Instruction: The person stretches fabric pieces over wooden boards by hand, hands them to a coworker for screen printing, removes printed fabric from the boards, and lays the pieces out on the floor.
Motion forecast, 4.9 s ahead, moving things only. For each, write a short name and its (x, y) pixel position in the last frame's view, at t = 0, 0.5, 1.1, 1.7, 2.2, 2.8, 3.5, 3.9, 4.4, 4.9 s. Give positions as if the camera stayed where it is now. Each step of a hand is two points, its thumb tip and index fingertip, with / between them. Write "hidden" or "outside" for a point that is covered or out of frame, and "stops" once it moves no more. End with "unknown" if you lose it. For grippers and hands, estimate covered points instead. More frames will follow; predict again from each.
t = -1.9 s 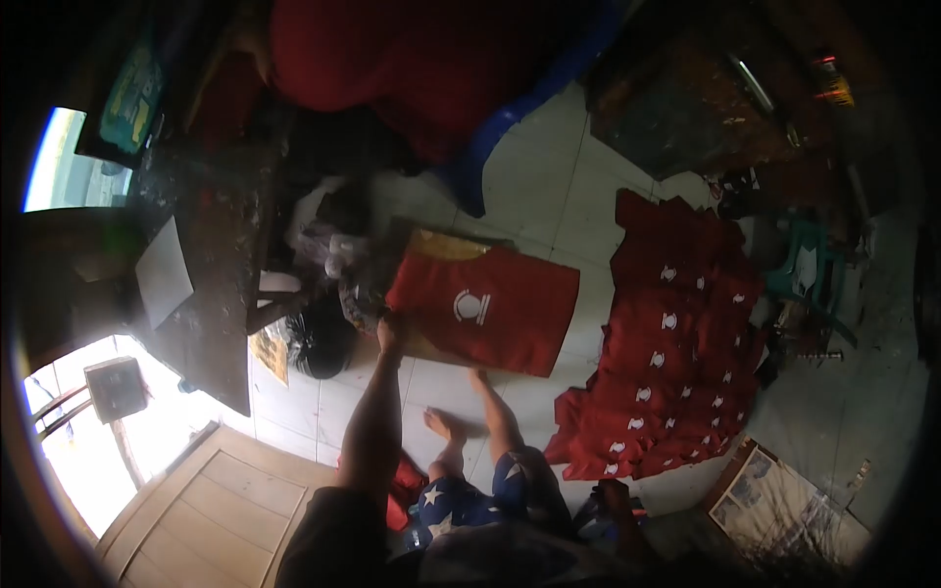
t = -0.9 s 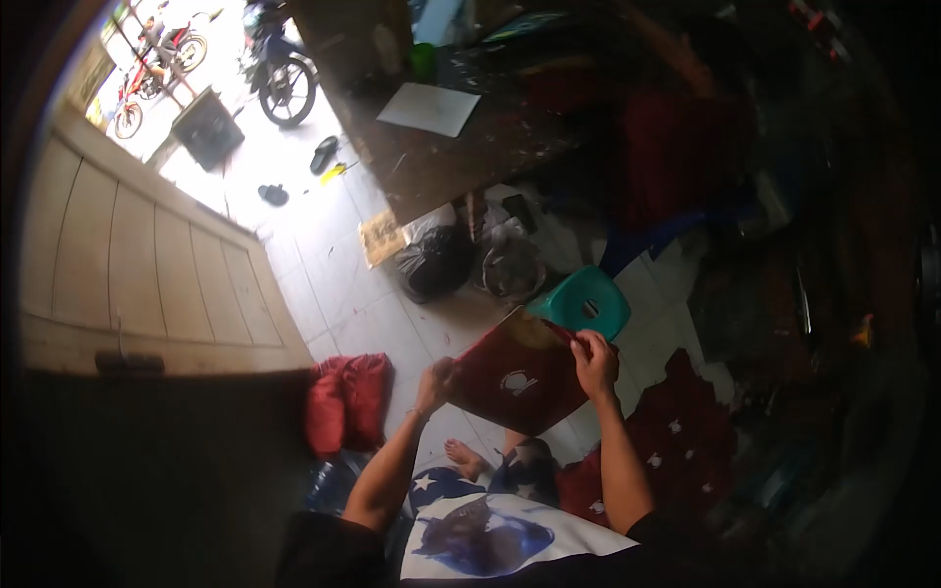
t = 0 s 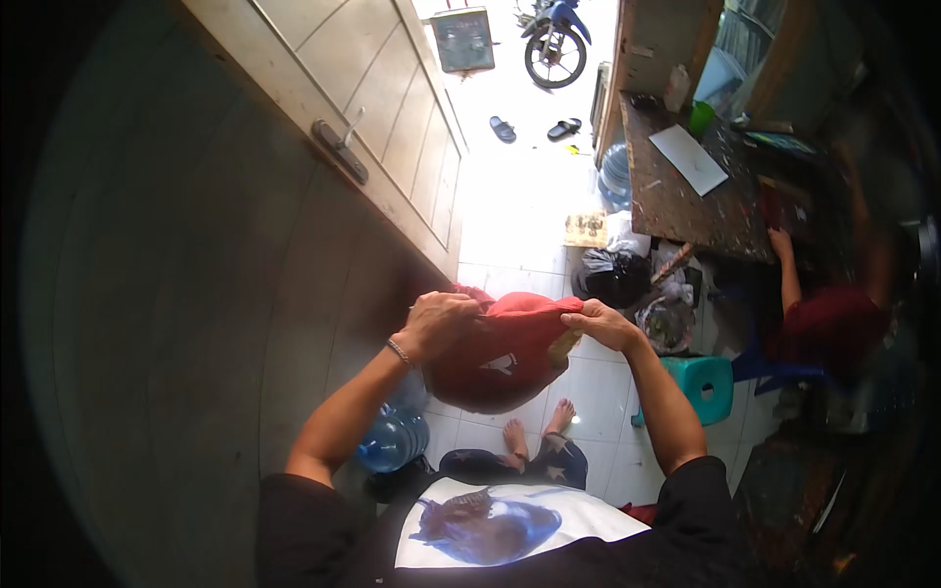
red fabric garment with white logo: (497, 353) (582, 294) (583, 326) (606, 339) (678, 424) (646, 579) outside outside outside outside
worn yellowish wooden board: (507, 356) (420, 350) (409, 335) (427, 341) stops
left hand: (485, 325)/(469, 318) (383, 356)/(380, 353) (383, 339)/(381, 340) (512, 284)/(511, 286) (602, 347)/(590, 366) (743, 509)/(723, 526) outside outside outside outside
right hand: (565, 317)/(554, 323) (619, 310)/(609, 310) (611, 302)/(600, 304) (663, 327)/(649, 323) (742, 465)/(725, 482) outside outside unknown

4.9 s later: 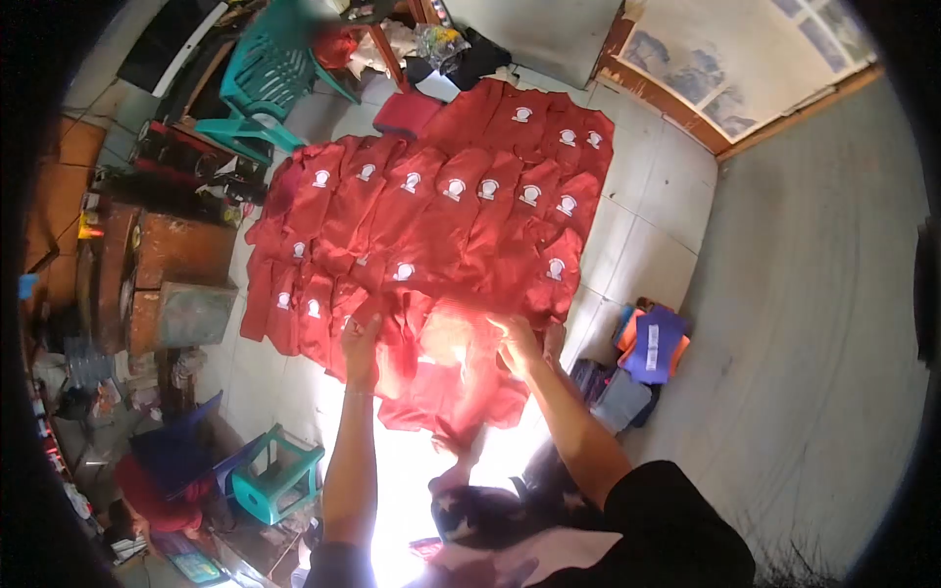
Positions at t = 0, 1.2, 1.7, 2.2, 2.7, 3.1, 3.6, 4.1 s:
red fabric garment with white logo: (438, 356) (489, 284) (486, 287) (486, 287) hidden hidden hidden hidden
worn yellowish wooden board: (475, 582) (475, 582) (475, 582) (475, 582) (475, 582) (475, 582) (478, 581) (392, 587)
left hand: (374, 312)/(364, 326) (470, 265)/(467, 266) (503, 325)/(494, 305) (524, 431)/(522, 425) (464, 545)/(468, 541) outside outside outside
right hand: (490, 309)/(493, 321) (541, 229)/(542, 239) (544, 257)/(548, 264) (521, 393)/(523, 394) (490, 454)/(495, 452) (382, 520)/(385, 518) (354, 528)/(358, 526) (334, 575)/(337, 566)

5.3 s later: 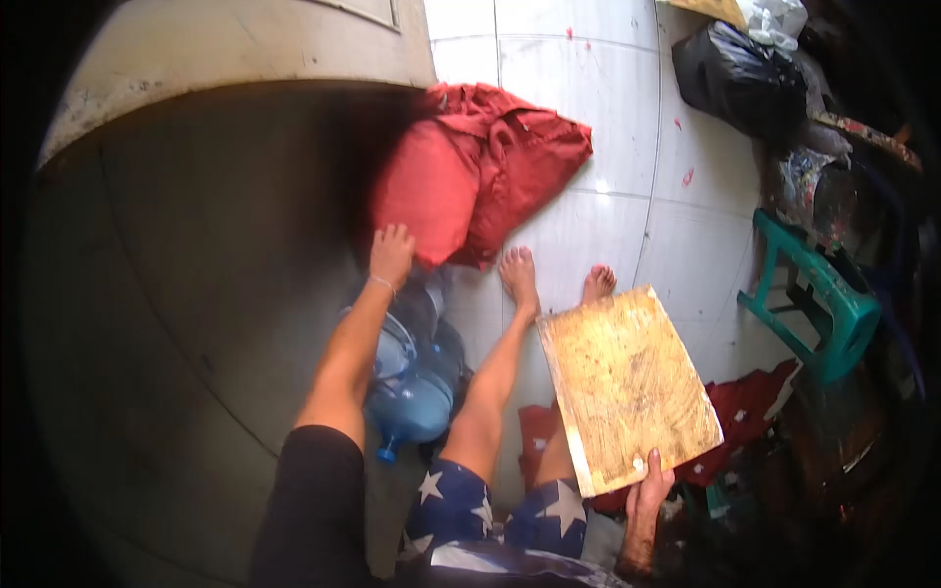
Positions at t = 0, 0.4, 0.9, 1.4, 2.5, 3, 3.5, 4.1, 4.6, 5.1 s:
worn yellowish wooden board: (629, 390) (642, 404) (650, 432) (647, 448) (592, 478) (579, 461) (460, 383) (569, 409) (743, 527) (686, 456)
plain red fabric garment: (426, 191) (408, 216) (339, 556) (228, 513) (194, 549) hidden hidden hidden hidden hidden
left hand: (409, 250)/(408, 243) (341, 174)/(343, 177) (304, 391)/(285, 358) (96, 463)/(93, 450) unknown
right hand: (655, 452)/(660, 440) (657, 462)/(661, 449) (655, 495)/(658, 484) (621, 539)/(618, 535) (591, 572)/(595, 561) outside/(640, 587) outside/(632, 578) (607, 586)/(610, 569) outside outside

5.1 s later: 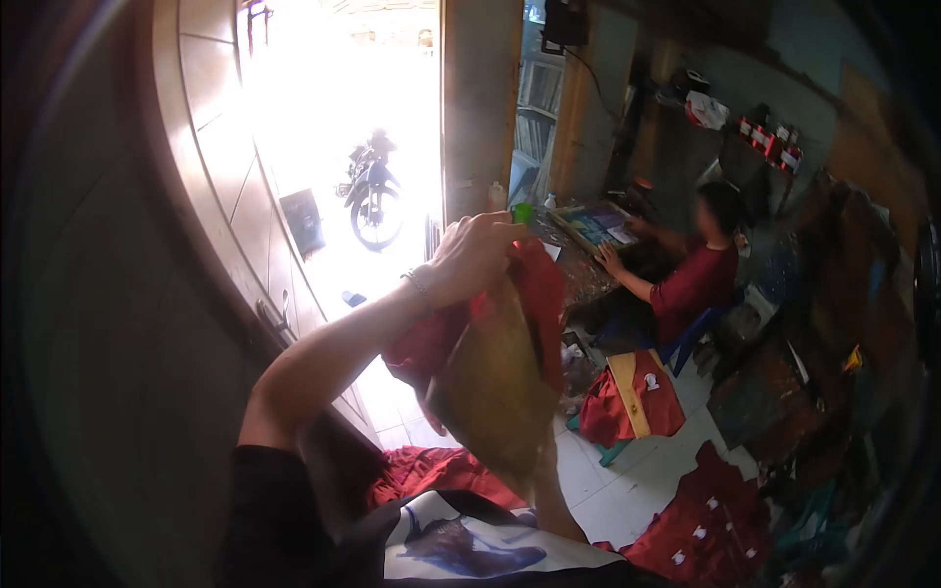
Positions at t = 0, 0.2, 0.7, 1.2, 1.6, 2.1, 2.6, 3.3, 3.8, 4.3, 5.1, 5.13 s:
worn yellowish wooden board: (493, 375) (463, 361) (449, 355) (459, 356) (463, 352) (458, 350) (469, 402) (465, 427) (475, 415) (477, 434) (490, 431) (490, 431)
plain red fabric garment: (478, 306) (454, 283) (463, 284) (494, 312) (492, 335) (484, 353) (485, 405) (480, 429) (483, 417) (486, 433) (496, 431) (496, 431)
left hand: (509, 257)/(522, 242) (499, 241)/(510, 223) (413, 251)/(426, 247) (433, 264)/(449, 271) (410, 291)/(411, 289) (366, 309)/(369, 305) (371, 352)/(380, 346) (377, 382)/(386, 379) (391, 373)/(395, 392) (398, 393)/(402, 395) (393, 407)/(401, 429) (391, 406)/(400, 429)
right hand: (552, 423)/(527, 415) (522, 408)/(498, 399) (511, 404)/(487, 397) (521, 407)/(501, 401) (561, 396)/(554, 387) (552, 432)/(548, 426) (581, 392)/(601, 361) (587, 397)/(578, 394) (596, 376)/(588, 373) (594, 424)/(617, 406) (609, 405)/(603, 400) (609, 406)/(604, 400)

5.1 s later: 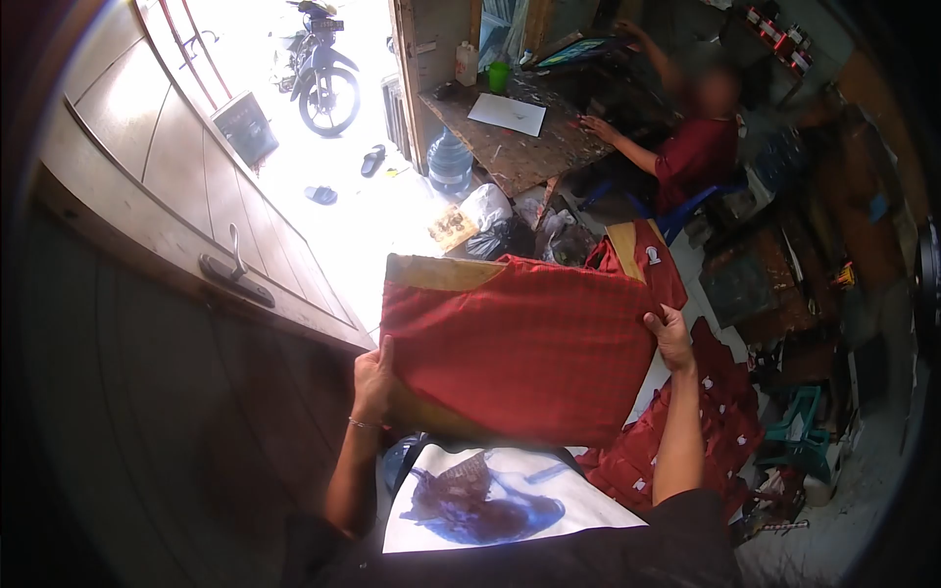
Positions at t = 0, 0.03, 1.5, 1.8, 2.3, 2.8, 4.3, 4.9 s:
worn yellowish wooden board: (510, 353) (511, 353) (497, 354) (500, 352) (499, 355) (494, 359) (644, 164) (633, 125)
plain red fabric garment: (518, 351) (518, 351) (506, 357) (507, 356) (505, 362) (501, 364) (625, 158) (607, 120)
left hand: (387, 338)/(402, 360) (385, 338)/(400, 360) (378, 351)/(390, 355) (371, 345)/(378, 344) (397, 340)/(402, 332) (397, 341)/(395, 330) (484, 124)/(487, 117) (487, 95)/(484, 97)
right hand: (647, 314)/(637, 304) (648, 315)/(638, 304) (581, 321)/(587, 302) (582, 322)/(588, 295) (588, 334)/(593, 310) (601, 337)/(597, 321) (710, 186)/(713, 182) (678, 143)/(681, 148)

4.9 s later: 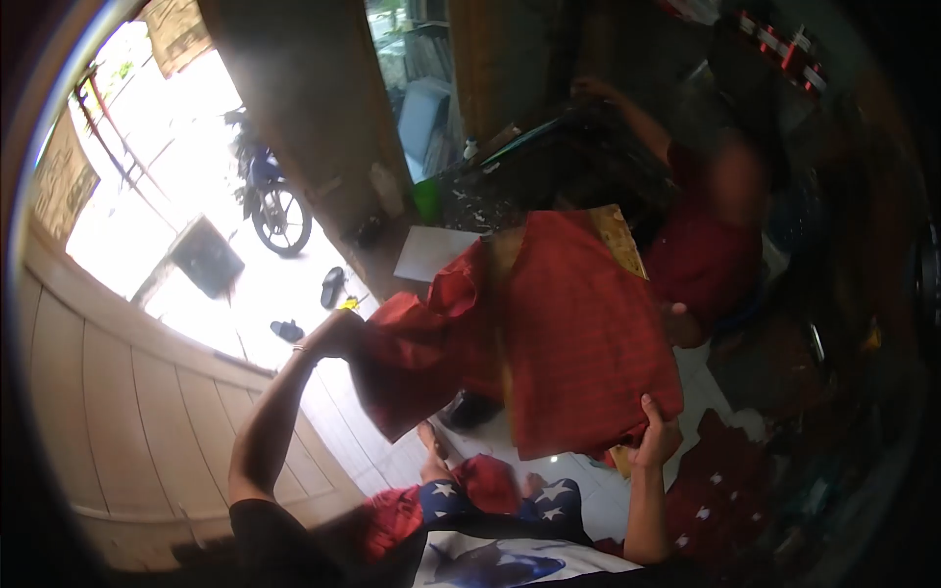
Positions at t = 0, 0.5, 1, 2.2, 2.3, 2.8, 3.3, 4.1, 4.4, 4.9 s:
worn yellowish wooden board: (585, 332) (557, 264) (569, 217) (574, 202) (574, 202) (574, 202) hidden hidden hidden hidden
plain red fabric garment: (544, 332) (540, 257) (560, 219) (569, 207) (569, 207) (569, 207) (569, 207) hidden hidden hidden
left hand: (359, 342)/(358, 342) (434, 212)/(424, 204) (515, 165)/(517, 162) (454, 349)/(460, 349) (438, 348)/(446, 336) (423, 423)/(430, 413) (524, 509)/(522, 491) (587, 498)/(581, 494) (623, 399)/(606, 386) (624, 370)/(616, 373)
right hand: (647, 397)/(656, 384) (579, 311)/(596, 309) (580, 241)/(590, 245) (551, 276)/(552, 278) (524, 352)/(525, 355) (567, 461)/(567, 472) (644, 469)/(642, 469) (688, 533)/(686, 530) (702, 524)/(700, 524) (720, 493)/(717, 494)

